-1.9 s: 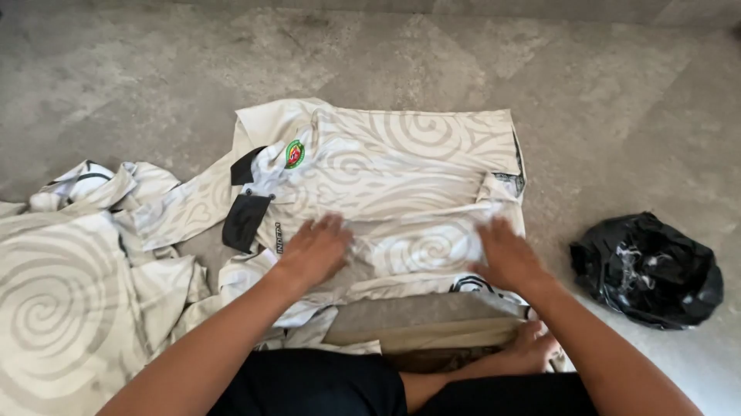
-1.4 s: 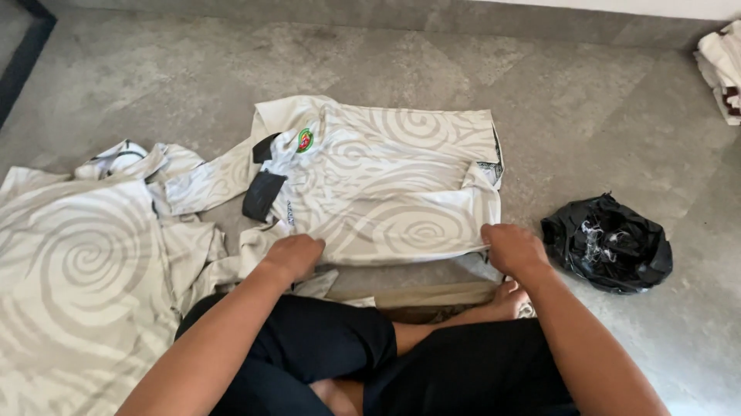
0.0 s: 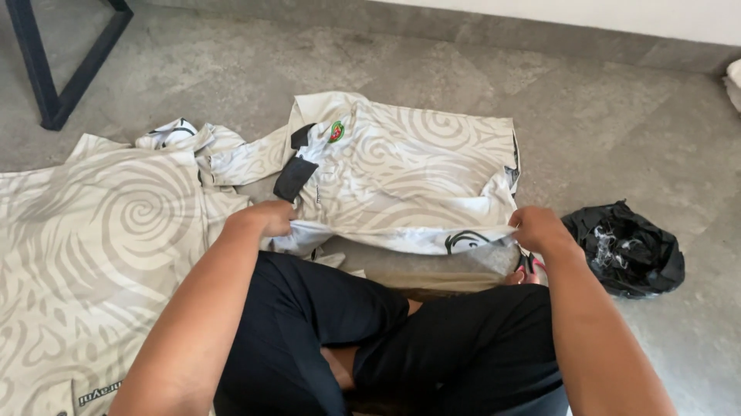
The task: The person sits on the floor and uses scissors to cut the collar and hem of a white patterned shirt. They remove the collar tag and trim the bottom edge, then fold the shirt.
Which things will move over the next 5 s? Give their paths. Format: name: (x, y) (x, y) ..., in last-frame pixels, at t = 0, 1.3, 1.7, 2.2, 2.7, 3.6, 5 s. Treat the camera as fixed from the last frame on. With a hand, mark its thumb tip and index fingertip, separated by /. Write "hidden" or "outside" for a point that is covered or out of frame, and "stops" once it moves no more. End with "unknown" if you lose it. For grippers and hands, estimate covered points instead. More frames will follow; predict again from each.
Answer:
left hand: (291, 232)/(292, 222) (283, 208)/(275, 205) (269, 208)/(261, 207) (267, 202)/(260, 204) (303, 217)/(301, 217) (319, 261)/(323, 245) (299, 222)/(299, 220)
right hand: (514, 237)/(513, 227) (513, 237)/(512, 232) (524, 239)/(523, 233) (522, 229)/(535, 210) (508, 256)/(519, 231) (522, 259)/(533, 241) (536, 212)/(530, 222)

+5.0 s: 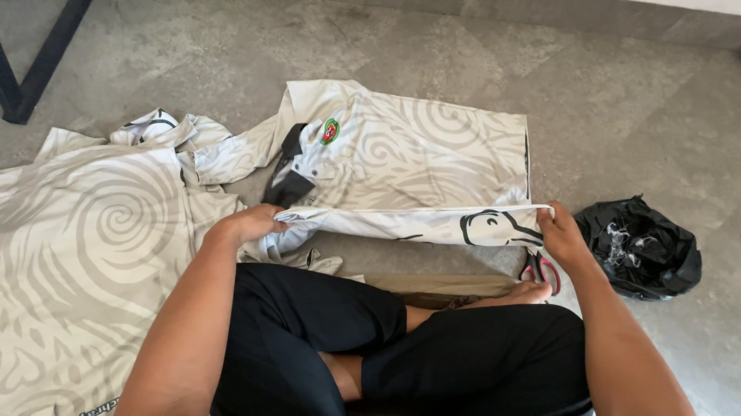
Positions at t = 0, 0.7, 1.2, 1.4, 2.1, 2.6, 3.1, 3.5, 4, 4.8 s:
white patterned polo shirt with black collar: (405, 173) (410, 197) (409, 190) (409, 195) (395, 198) (411, 154) (411, 154) (405, 157) (410, 155) (415, 149)
left hand: (291, 227)/(291, 223) (297, 235)/(295, 229) (289, 212)/(283, 201) (292, 225)/(284, 223) (300, 164)/(302, 154) (335, 109)/(323, 59) (297, 243)/(276, 237) (282, 198)/(273, 180) (289, 196)/(279, 169) (283, 177)/(281, 176)
right hand: (545, 210)/(539, 220) (513, 246)/(535, 221) (540, 204)/(536, 197) (536, 206)/(542, 202) (533, 193)/(530, 181) (533, 150)/(554, 121) (529, 217)/(573, 194) (527, 220)/(539, 197) (530, 231)/(560, 189) (559, 194)/(575, 178)

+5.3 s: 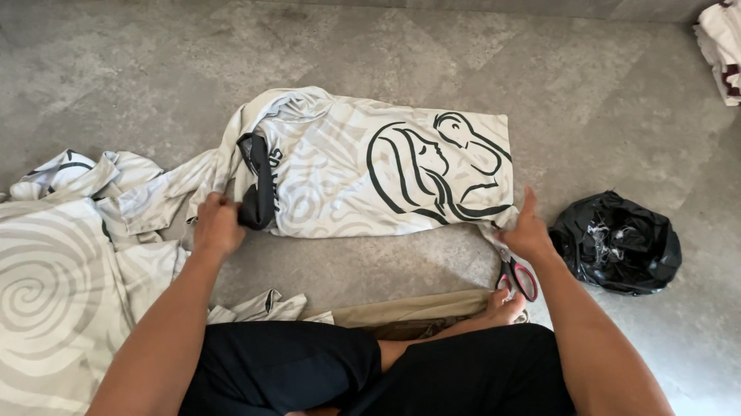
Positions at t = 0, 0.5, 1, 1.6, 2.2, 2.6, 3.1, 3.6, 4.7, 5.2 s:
white patterned polo shirt with black collar: (368, 168) (361, 162) (357, 185) (354, 191) (356, 204) (357, 213) (353, 204) (354, 203) (355, 200) (365, 196)
left hand: (239, 227)/(239, 209) (196, 173)/(194, 181) (239, 255)/(212, 206) (233, 220)/(227, 223) (231, 264)/(229, 270) (268, 252)/(254, 247) (369, 270)/(364, 262) (403, 268)/(400, 260) (416, 279)/(415, 269) (420, 281)/(420, 268)
right hand: (496, 234)/(528, 190) (544, 189)/(566, 177) (484, 239)/(518, 199) (509, 248)/(517, 231) (512, 254)/(532, 250) (489, 240)/(489, 231) (470, 237)/(472, 233) (488, 229)/(486, 226) (516, 219)/(514, 215) (626, 256)/(626, 248)

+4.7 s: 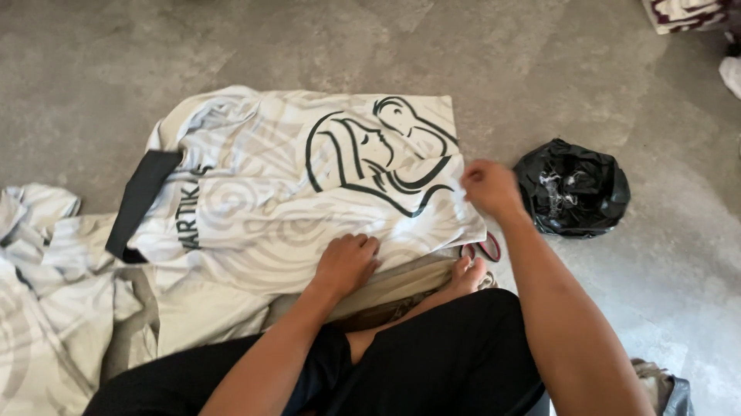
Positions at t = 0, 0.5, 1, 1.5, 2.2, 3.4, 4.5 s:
white patterned polo shirt with black collar: (295, 194) (304, 189) (302, 193) (294, 202) (302, 200) (301, 173) (308, 182)
left hand: (374, 263)/(372, 254) (378, 265)/(376, 252) (364, 275)/(363, 259) (245, 309)/(242, 292) (221, 194)/(219, 171) (281, 184)/(261, 143) (258, 304)/(243, 291)
right hand: (464, 184)/(462, 181) (575, 202)/(574, 194) (457, 220)/(446, 207) (456, 246)/(447, 232) (445, 168)/(439, 157) (369, 174)/(377, 135) (474, 227)/(472, 217)

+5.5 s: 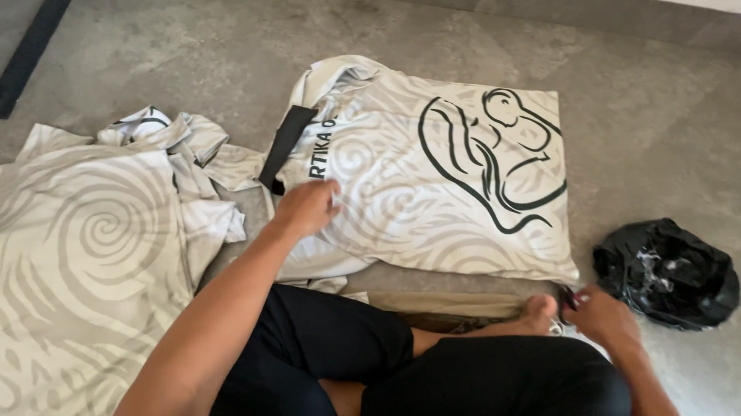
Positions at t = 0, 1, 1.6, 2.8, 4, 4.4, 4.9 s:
white patterned polo shirt with black collar: (417, 179) (410, 177) (412, 173) (413, 174) (414, 170) (411, 166) (410, 163)
scissors with red and black handles: (566, 298) (425, 191) (364, 221) (360, 206) (324, 152) (317, 144) (315, 139)
left hand: (339, 207)/(337, 195) (286, 131)/(296, 127) (298, 146)/(314, 129) (303, 124)/(307, 126) (271, 105)/(274, 107) (278, 105)/(281, 106) (272, 99)/(273, 100)
right hand: (565, 312)/(575, 301) (422, 233)/(426, 197) (367, 247)/(376, 229) (357, 233)/(370, 218) (335, 179)/(342, 157) (327, 172)/(338, 158) (327, 166)/(336, 155)

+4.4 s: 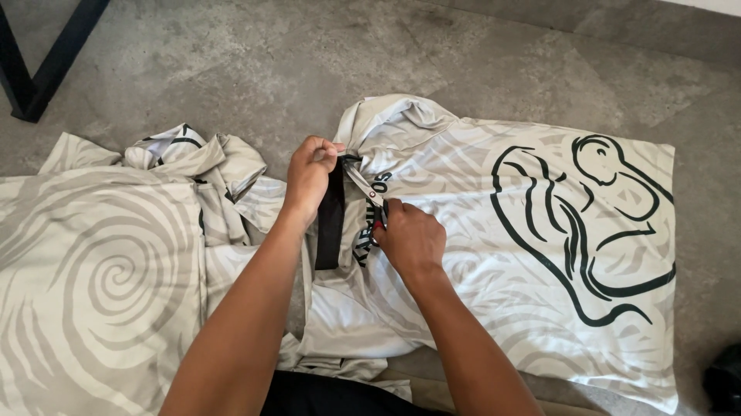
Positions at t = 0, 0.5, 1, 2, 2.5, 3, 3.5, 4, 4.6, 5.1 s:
scissors with red and black handles: (372, 196) (370, 190) (368, 190) (384, 212) (391, 223) (387, 229) (385, 234) stops
left hand: (333, 149)/(336, 151) (326, 144)/(328, 145) (321, 145)/(323, 146) (336, 185)/(336, 184) (353, 191)/(365, 190) (353, 193)/(353, 182) (333, 194)/(344, 183) (340, 193)/(335, 173) (314, 163)/(328, 162) (337, 187)/(337, 184)
right hand: (380, 232)/(394, 214) (381, 225)/(393, 213) (393, 219)/(393, 214) (398, 246)/(407, 232) (400, 261)/(412, 238) (394, 268)/(408, 242) (390, 273)/(406, 246) (389, 274)/(403, 254) stops

